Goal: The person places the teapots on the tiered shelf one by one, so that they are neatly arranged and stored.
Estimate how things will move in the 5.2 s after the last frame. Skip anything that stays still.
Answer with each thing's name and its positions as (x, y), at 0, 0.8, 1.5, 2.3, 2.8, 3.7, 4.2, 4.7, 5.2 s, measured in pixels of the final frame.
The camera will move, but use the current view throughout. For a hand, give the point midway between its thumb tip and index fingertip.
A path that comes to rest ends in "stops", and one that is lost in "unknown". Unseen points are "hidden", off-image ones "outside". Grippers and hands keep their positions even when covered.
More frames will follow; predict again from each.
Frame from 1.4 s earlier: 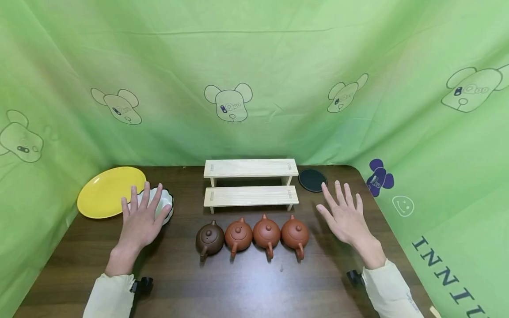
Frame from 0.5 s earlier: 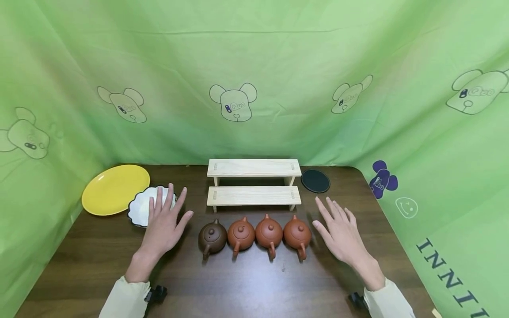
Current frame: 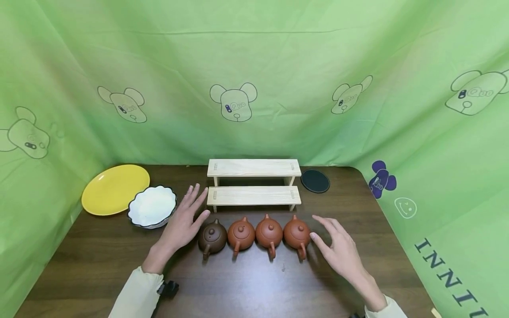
reddish-brown clay teapot: (297, 234) (297, 234) (297, 233) (298, 232) (304, 225) (295, 203) (281, 192) (269, 185) (258, 175)
right hand: (317, 227) (308, 251) (302, 254) (306, 251) (310, 245) (300, 224) (284, 209) (270, 201) (258, 187)

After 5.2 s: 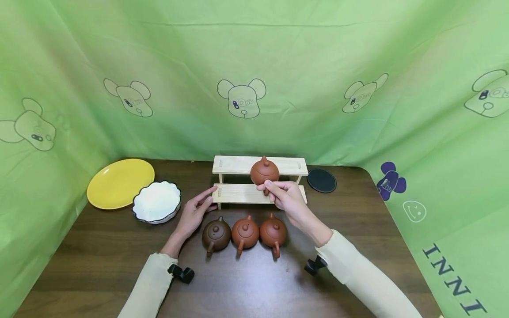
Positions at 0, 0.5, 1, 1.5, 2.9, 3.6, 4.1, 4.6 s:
reddish-brown clay teapot: (265, 174) (252, 165) (247, 160) stops
right hand: (264, 186) (250, 178) (245, 171) (241, 170) (246, 176) (258, 182) (268, 197) (279, 217)

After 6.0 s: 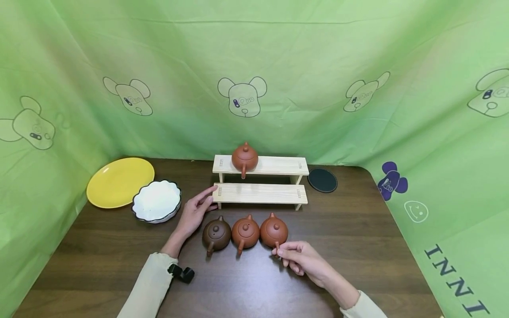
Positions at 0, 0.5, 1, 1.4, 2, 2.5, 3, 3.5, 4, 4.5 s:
reddish-brown clay teapot: (274, 232) (273, 232) (274, 232) (274, 231) (275, 232) (277, 229) (281, 220) (285, 205) (287, 190) (294, 178)
right hand: (279, 257) (276, 255) (277, 255) (277, 254) (277, 255) (279, 252) (284, 242) (288, 226) (291, 210) (298, 195)

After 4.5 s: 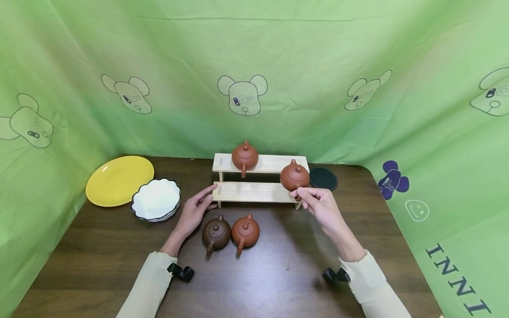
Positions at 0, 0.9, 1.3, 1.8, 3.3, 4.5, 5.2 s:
reddish-brown clay teapot: (294, 178) (290, 166) (288, 162) (286, 158) stops
right hand: (298, 194) (293, 180) (291, 175) (289, 171) (294, 173) (293, 192) (285, 210)

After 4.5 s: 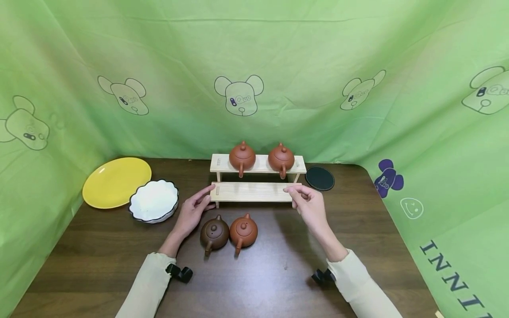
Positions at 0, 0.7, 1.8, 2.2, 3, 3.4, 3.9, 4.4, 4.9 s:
right hand: (291, 191) (282, 209) (256, 246) (248, 255) (244, 255) (251, 252) (253, 252) (249, 251) (249, 251)

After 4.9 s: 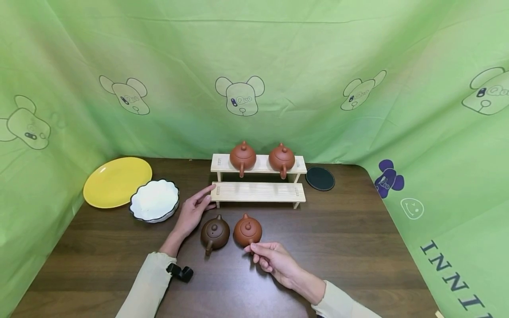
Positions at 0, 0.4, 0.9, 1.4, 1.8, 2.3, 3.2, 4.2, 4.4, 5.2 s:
reddish-brown clay teapot: (247, 231) (249, 230) (250, 216) (248, 206) (246, 197) (241, 191) (239, 185) stops
right hand: (249, 251) (251, 249) (251, 235) (250, 222) (246, 211) (239, 205) (235, 197) stops

